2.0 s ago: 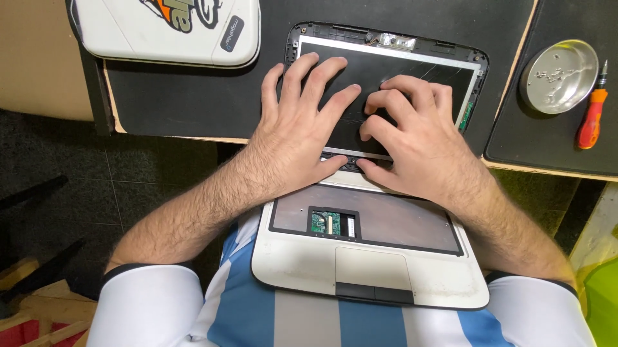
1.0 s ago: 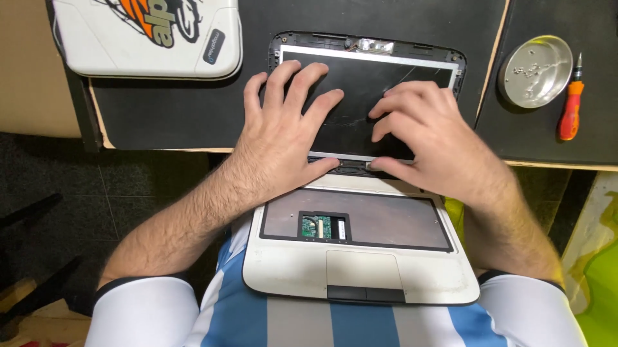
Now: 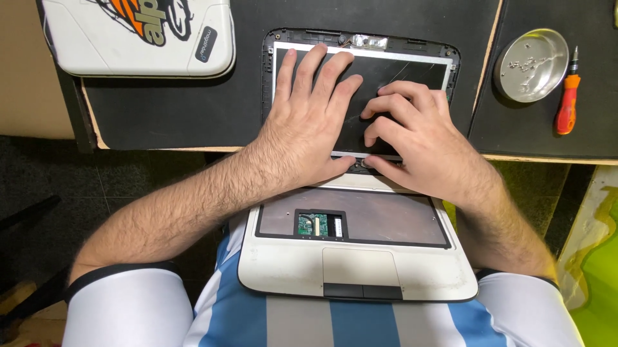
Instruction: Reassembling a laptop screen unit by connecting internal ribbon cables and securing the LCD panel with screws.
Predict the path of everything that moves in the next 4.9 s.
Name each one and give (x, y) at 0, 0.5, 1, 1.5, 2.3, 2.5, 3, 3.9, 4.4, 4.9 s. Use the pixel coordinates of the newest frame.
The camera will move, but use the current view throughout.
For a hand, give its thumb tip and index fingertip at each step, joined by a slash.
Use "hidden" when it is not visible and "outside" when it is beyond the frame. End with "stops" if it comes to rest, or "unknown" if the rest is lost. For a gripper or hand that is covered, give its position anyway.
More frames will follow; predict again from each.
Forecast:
white laptop with exposed LCD panel: (357, 177) (357, 177) (351, 172) (345, 173) (345, 171) (345, 172) (345, 172) stops
left hand: (350, 155)/(354, 80) (350, 160)/(354, 76) (284, 143)/(281, 40) (280, 148)/(256, 9) (271, 149)/(277, 36) (271, 150)/(276, 39) (286, 153)/(297, 55) (286, 159)/(296, 54) (278, 149)/(261, 11) (295, 126)/(257, 20)
right hand: (367, 159)/(375, 143) (367, 165)/(372, 138) (407, 158)/(404, 79) (415, 162)/(400, 82) (413, 161)/(396, 84) (412, 160)/(396, 86) (413, 160)/(394, 87) (409, 164)/(395, 84) (407, 165)/(394, 78) (383, 72)/(390, 25)

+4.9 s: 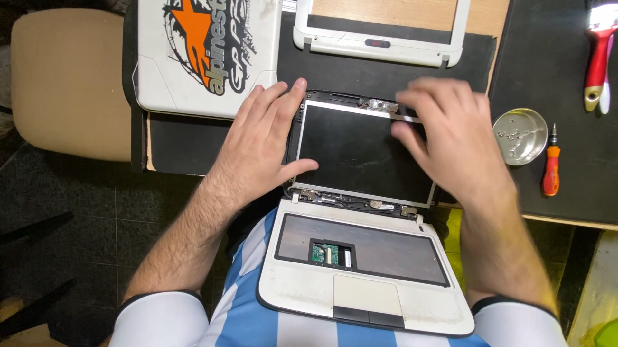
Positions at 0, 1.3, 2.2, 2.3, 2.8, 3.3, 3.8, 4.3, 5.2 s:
white laptop with exposed LCD panel: (357, 212) (372, 205) (362, 208) (361, 209) (362, 210) (364, 208) (358, 208) stops
red and orange screwdriver: (551, 166) (554, 163) (586, 147) (582, 145) (587, 145) (585, 141) (581, 162) (521, 160) (505, 147)
tiny silver screw: hidden hidden hidden hidden hidden hidden (526, 149) (462, 145) (458, 134)
left hand: (316, 166)/(301, 86) (371, 171)/(374, 148) (417, 141)/(427, 136) (411, 141)/(432, 134) (419, 200)/(445, 138) (423, 205)/(444, 139) (428, 190)/(448, 138) (432, 171)/(441, 141) (431, 169)/(442, 140)
right hand: (393, 131)/(400, 97) (544, 170)/(569, 159) (593, 137)/(603, 135) (589, 136)/(601, 135) (584, 134)/(608, 130) (579, 132)/(606, 129) (591, 149)/(599, 156) (533, 148)/(544, 156) (502, 129)/(530, 140)

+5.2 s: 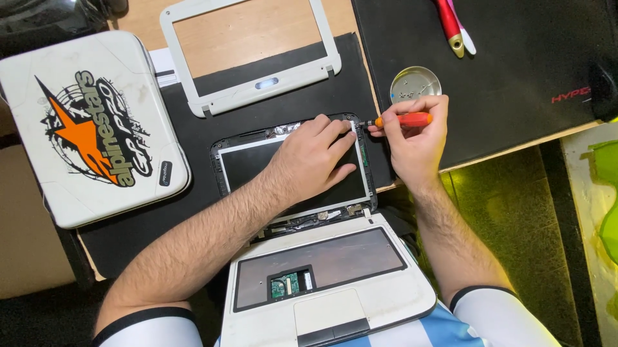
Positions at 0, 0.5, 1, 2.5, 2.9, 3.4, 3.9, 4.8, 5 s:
red and orange screwdriver: (400, 121) (401, 121) (401, 120) (384, 106) (381, 107) (377, 108) (373, 111) (375, 114) (370, 111)
right hand: (390, 108)/(415, 108) (391, 108)/(415, 107) (390, 108)/(414, 105) (373, 111)/(411, 85) (369, 112)/(401, 88) (365, 113)/(391, 92) (364, 114)/(384, 99) (359, 114)/(390, 103) (359, 114)/(381, 100)

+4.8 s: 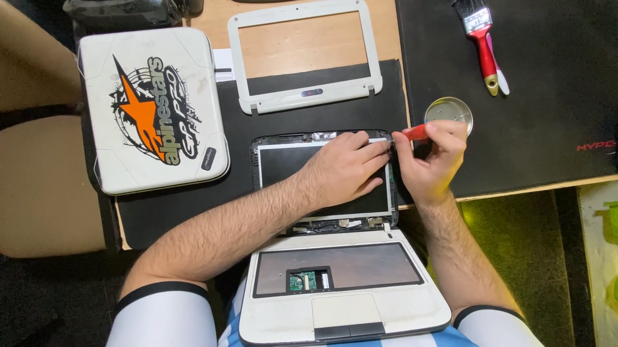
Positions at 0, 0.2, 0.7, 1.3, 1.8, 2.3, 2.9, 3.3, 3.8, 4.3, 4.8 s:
red and orange screwdriver: (412, 134) (408, 130) (413, 133) (418, 129) (513, 119) (506, 114) (488, 119) (482, 118) (499, 115) (498, 118) (459, 110)
tiny silver screw: hidden hidden hidden hidden hidden hidden hidden hidden hidden (448, 124) (408, 134)
left hand: (384, 180)/(384, 158) (384, 181)/(385, 157) (384, 180)/(383, 157) (385, 180)/(385, 157) (378, 179)/(386, 160) (333, 179)/(336, 162) (251, 191)/(249, 189) (252, 188)/(251, 184) (252, 187)/(253, 180) (253, 188)/(255, 182) (255, 188)/(258, 183)
right hand: (396, 132)/(428, 125) (396, 132)/(421, 121) (401, 131)/(432, 124) (403, 129)/(442, 115) (503, 114)/(553, 112) (495, 120)/(541, 106) (477, 122)/(519, 111) (472, 121)/(510, 110) (489, 117)/(535, 108) (486, 118)/(533, 110) (448, 113)/(490, 94)

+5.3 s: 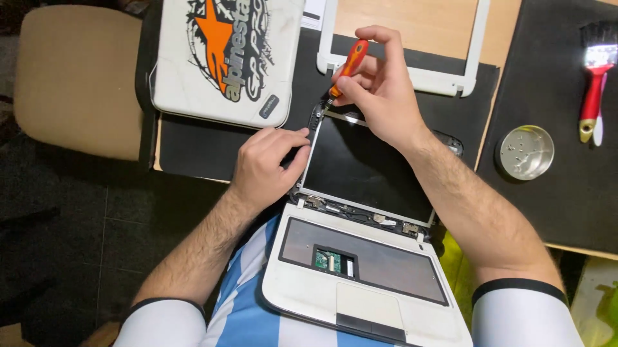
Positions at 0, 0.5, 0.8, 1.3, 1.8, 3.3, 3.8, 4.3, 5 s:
red and orange screwdriver: (348, 70) (337, 86) (322, 113) (413, 67) (369, 96) (304, 153) (304, 149) (311, 140) (309, 144)
tiny silver screw: (322, 114) (311, 133) (305, 157) (395, 107) (347, 152) (299, 194) stops
left hand: (305, 143)/(308, 144) (296, 152)/(305, 143) (285, 164)/(291, 152) (293, 170)/(301, 161) (283, 168)/(301, 161) (294, 188)/(296, 162) stops
right hand: (339, 80)/(355, 40) (330, 97)/(345, 58) (314, 125)/(324, 85) (417, 57)/(425, 43) (367, 103)/(379, 59) (301, 166)/(301, 129) (303, 161)/(299, 119) (307, 152)/(310, 108) (307, 157)/(309, 117)

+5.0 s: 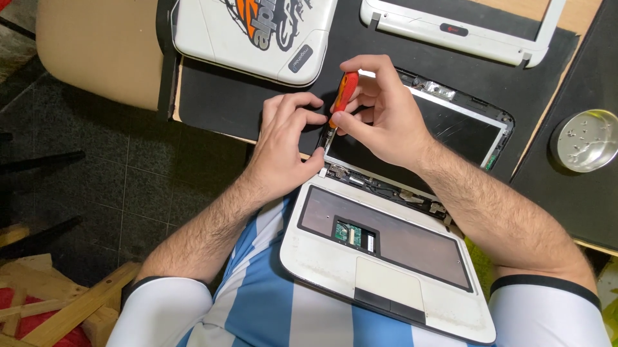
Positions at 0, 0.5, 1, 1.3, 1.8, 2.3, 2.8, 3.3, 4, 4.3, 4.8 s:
red and orange screwdriver: (341, 102) (332, 118) (312, 154) (308, 161) (317, 150) (316, 146) (318, 151) (318, 150) (413, 152) (595, 162) outside
left hand: (317, 148)/(322, 121) (315, 151)/(321, 126) (320, 156)/(325, 123) (317, 160)/(327, 122) (318, 153)/(326, 120) (317, 151)/(326, 119) (317, 153)/(326, 119) (317, 154)/(325, 120) (322, 134)/(329, 119) (321, 122)/(331, 97) (330, 131)/(337, 109)
right hand: (336, 118)/(345, 71) (330, 130)/(335, 84) (322, 162)/(297, 161) (318, 161)/(303, 161) (320, 153)/(307, 149) (315, 150)/(305, 147) (319, 156)/(315, 151) (315, 158)/(312, 155) (396, 155)/(399, 134) (585, 162)/outside outside

